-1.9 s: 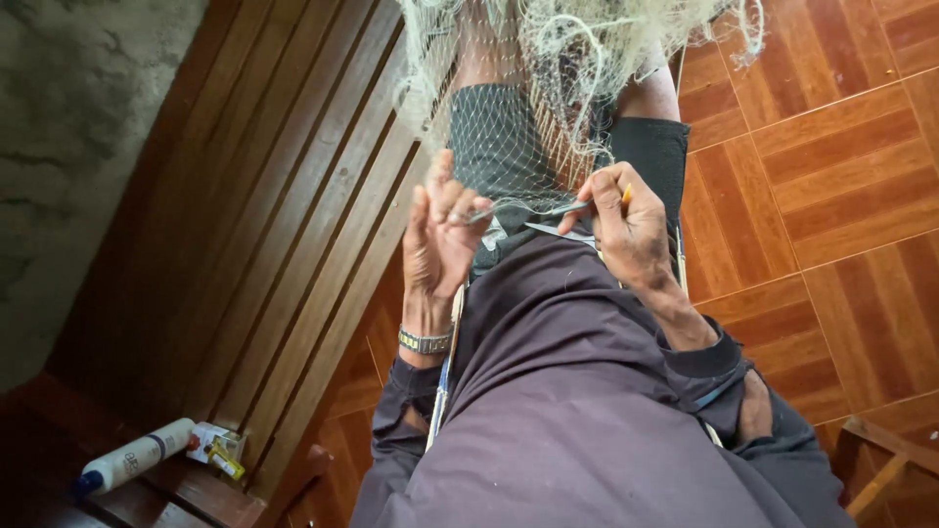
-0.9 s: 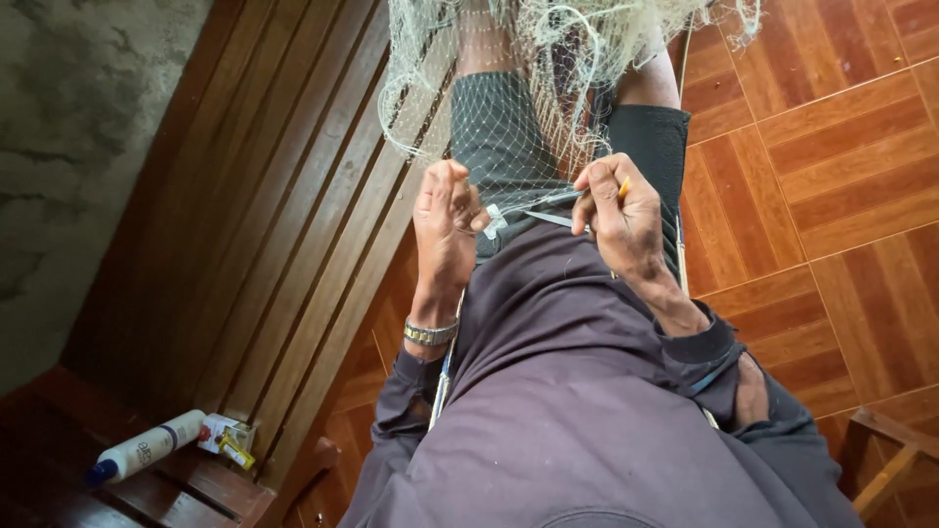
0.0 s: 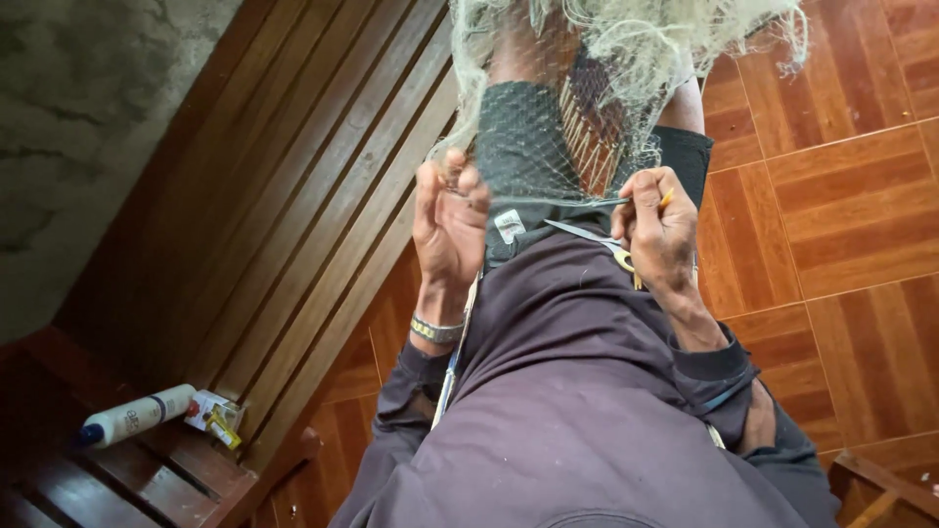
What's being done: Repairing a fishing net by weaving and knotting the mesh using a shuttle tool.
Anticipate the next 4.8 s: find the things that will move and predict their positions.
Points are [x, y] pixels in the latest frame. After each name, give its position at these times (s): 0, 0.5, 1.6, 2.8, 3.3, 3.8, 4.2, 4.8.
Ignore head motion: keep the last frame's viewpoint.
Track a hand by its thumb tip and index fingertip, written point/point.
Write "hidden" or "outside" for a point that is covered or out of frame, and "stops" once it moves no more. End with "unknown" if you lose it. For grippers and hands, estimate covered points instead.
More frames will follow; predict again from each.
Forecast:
pale nylon fishing net: [594, 70] [600, 67] [581, 64] [576, 62] [580, 41] [583, 10] outside [588, 46]
yellow netting shuttle: [662, 207] [692, 202] [704, 196] [703, 196] [699, 191] [693, 197] [681, 204] [667, 237]
left hand: [424, 172]/[436, 182] [464, 166]/[486, 174] [382, 178]/[404, 163] [385, 192]/[409, 185] [393, 187]/[417, 181] [394, 181]/[417, 176] [382, 179]/[407, 170] [382, 151]/[401, 137]
right hand: [644, 174]/[624, 195] [687, 163]/[658, 185] [696, 155]/[669, 180] [685, 149]/[664, 171] [677, 144]/[658, 165] [676, 156]/[668, 168] [638, 177]/[638, 187] [606, 212]/[607, 216]

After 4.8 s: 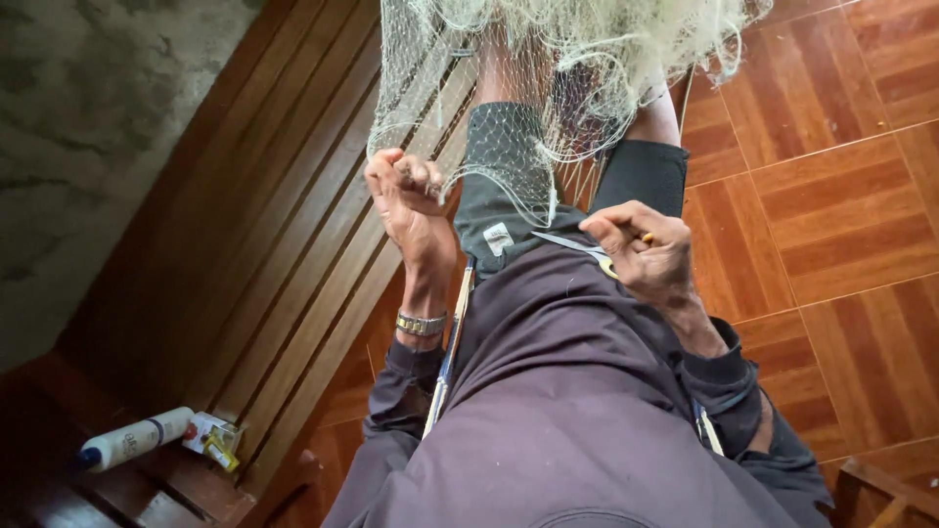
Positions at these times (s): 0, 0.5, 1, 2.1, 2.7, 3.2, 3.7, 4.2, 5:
pale nylon fishing net: [565, 66] [584, 58] [584, 58] [571, 2] outside [583, 19] [574, 32] [574, 37] [556, 74]
yellow netting shuttle: [647, 239] [617, 252] [613, 242] [601, 237] [593, 273] [589, 303] [549, 299] [513, 244] [513, 244]
yellow-handled scissors: [590, 251] [590, 251] [590, 251] [590, 251] [590, 251] [590, 251] [590, 251] [585, 245] [618, 254]
left hand: [376, 167]/[394, 154] [493, 210]/[492, 149] [519, 195]/[528, 189] [500, 187]/[507, 182] [491, 175]/[498, 168] [492, 172]/[496, 165] [486, 178]/[492, 172] [480, 186]/[485, 180] [467, 198]/[472, 199]
right hand: [589, 218]/[590, 221] [564, 226]/[550, 215] [578, 209]/[555, 206] [565, 195]/[563, 194] [605, 199]/[575, 214] [558, 281]/[526, 278] [565, 341]/[530, 284] [583, 248]/[584, 236] [632, 281]/[640, 262]

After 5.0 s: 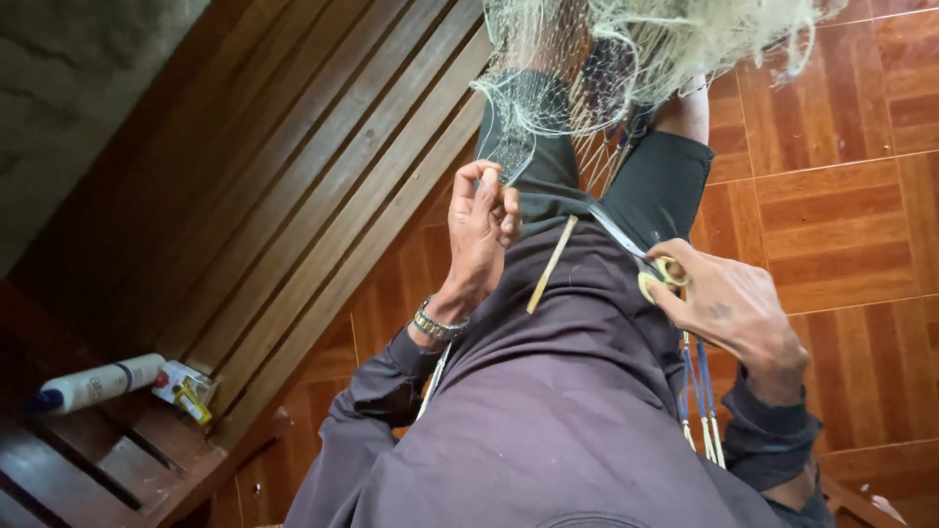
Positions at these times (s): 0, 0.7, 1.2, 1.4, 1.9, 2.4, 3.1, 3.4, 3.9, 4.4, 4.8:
pale nylon fishing net: [609, 51] [617, 56] [620, 64] [622, 64] [622, 65] [614, 62] [617, 54] [616, 50] [633, 40] [635, 40] [639, 50]
yellow netting shuttle: [553, 263] [553, 263] [553, 263] [553, 263] [553, 263] [553, 263] [540, 254] [627, 227] [787, 189] [759, 219] [832, 245]
yellow-handled scissors: [638, 252] [587, 212] [592, 210] [590, 210] [591, 209] [611, 214] [621, 220] stops
left hand: [491, 173]/[495, 175] [510, 183]/[515, 177] [509, 183]/[516, 179] [514, 183]/[519, 177] [517, 182]/[522, 176] [490, 172]/[496, 168] [483, 173]/[500, 176] [488, 173]/[507, 179] [541, 191]/[545, 202] [522, 152]/[578, 152] [451, 106]/[467, 95]
right hand: [645, 281]/[654, 262] [597, 237]/[609, 200] [600, 231]/[609, 198] [598, 231]/[606, 197] [602, 224]/[602, 199] [622, 237]/[627, 234] [561, 242]/[555, 238] [610, 199]/[605, 215] [678, 160]/[640, 128] [626, 185]/[613, 195] [709, 197]/[683, 221]

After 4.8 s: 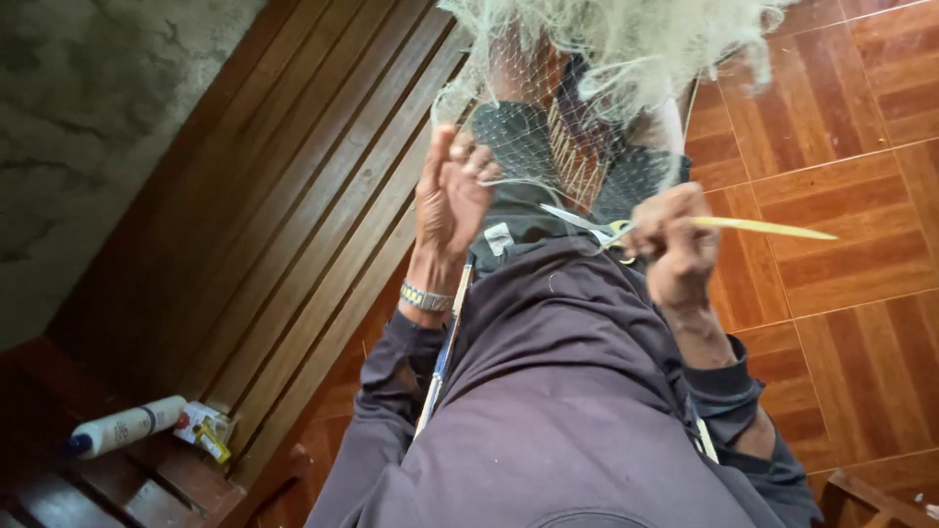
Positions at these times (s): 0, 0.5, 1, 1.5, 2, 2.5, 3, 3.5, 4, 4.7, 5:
pale nylon fishing net: [594, 73] [581, 81] [607, 87] [581, 90] [555, 90] [587, 89] [600, 85] [588, 84] [588, 86] [591, 78] [563, 82]
yellow netting shuttle: [748, 226] [734, 186] [821, 222] [771, 180] [804, 168] [787, 148] [787, 129] [774, 125] [736, 129] [723, 144] [687, 154]
left hand: [432, 139]/[446, 128] [427, 183]/[433, 184] [406, 164]/[428, 164] [433, 173]/[439, 181] [326, 190]/[291, 155] [402, 157]/[408, 117] [474, 185]/[475, 193] [449, 162]/[458, 159] [469, 174]/[473, 190] [476, 182]/[490, 186] [476, 175]/[486, 181]
right hand: [677, 199]/[658, 224] [714, 147]/[714, 163] [799, 158]/[795, 180] [736, 144]/[708, 161] [773, 142]/[714, 196] [740, 131]/[682, 174] [722, 118]/[684, 159] [709, 115]/[668, 162] [694, 116]/[654, 161] [706, 127]/[678, 121] [681, 169]/[703, 144]

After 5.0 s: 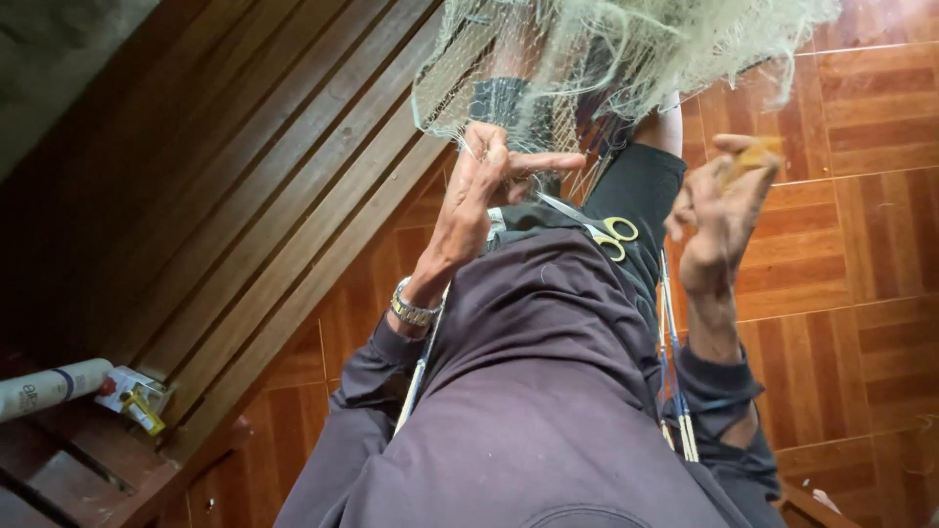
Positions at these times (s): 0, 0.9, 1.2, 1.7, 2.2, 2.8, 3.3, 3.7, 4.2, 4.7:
pale nylon fishing net: [609, 59] [629, 56] [630, 53] [632, 48] [623, 38] [624, 30] [637, 25] [633, 13] outside [630, 3]
yellow netting shuttle: [753, 155] [589, 154] [604, 152] [599, 158] [580, 163] [569, 156] [583, 155] [578, 153] stops
left hand: [497, 148]/[505, 156] [481, 139]/[487, 150] [480, 138]/[486, 152] [485, 139]/[486, 144] [473, 134]/[467, 141] [467, 133]/[466, 141] [472, 132]/[471, 138] [457, 131]/[454, 138] [455, 130]/[450, 135] [452, 130]/[447, 135]
right hand: [698, 171]/[721, 148] [621, 179]/[622, 149] [639, 171]/[632, 155] [637, 181]/[632, 166] [612, 179]/[607, 162] [593, 172]/[590, 155] [610, 174]/[608, 159] [605, 170]/[605, 155] stops

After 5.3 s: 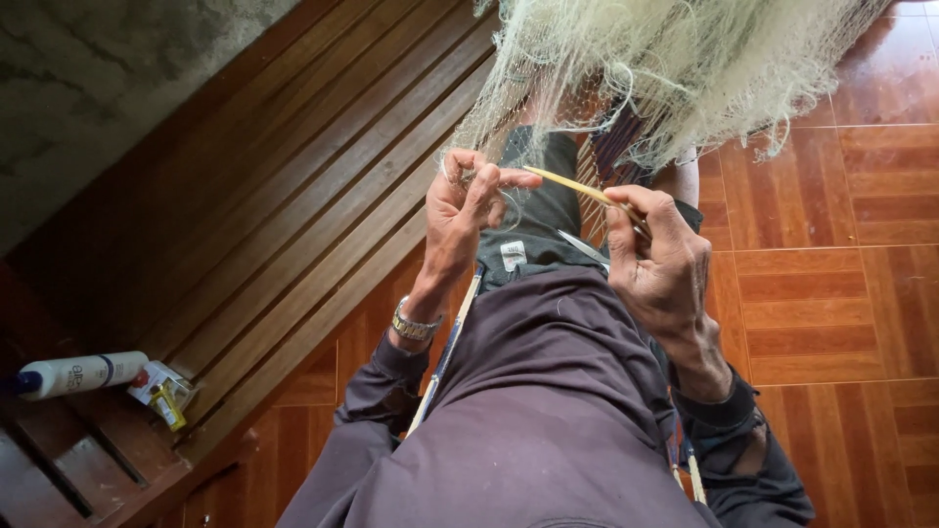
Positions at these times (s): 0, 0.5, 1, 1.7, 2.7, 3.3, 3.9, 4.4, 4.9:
pale nylon fishing net: [653, 70] [652, 69] [645, 71] [649, 74] [643, 76] [647, 70] [673, 77] stops
yellow netting shuttle: [590, 192] [586, 188] [586, 186] [615, 185] [578, 154] [563, 162] [579, 179] [560, 115] [529, 102]
left hand: [493, 165]/[485, 169] [497, 166]/[489, 171] [490, 168]/[485, 174] [490, 168]/[491, 175] [485, 168]/[485, 185] [504, 167]/[496, 184] [548, 192]/[537, 168] [526, 141]/[547, 145] [501, 125]/[526, 128]
right hand: [613, 208]/[609, 193] [609, 204]/[607, 189] [612, 205]/[609, 191] [652, 207]/[643, 193] [626, 162]/[609, 148] [617, 147]/[601, 146] [598, 176]/[594, 172] [624, 158]/[619, 165] [628, 144]/[621, 122]

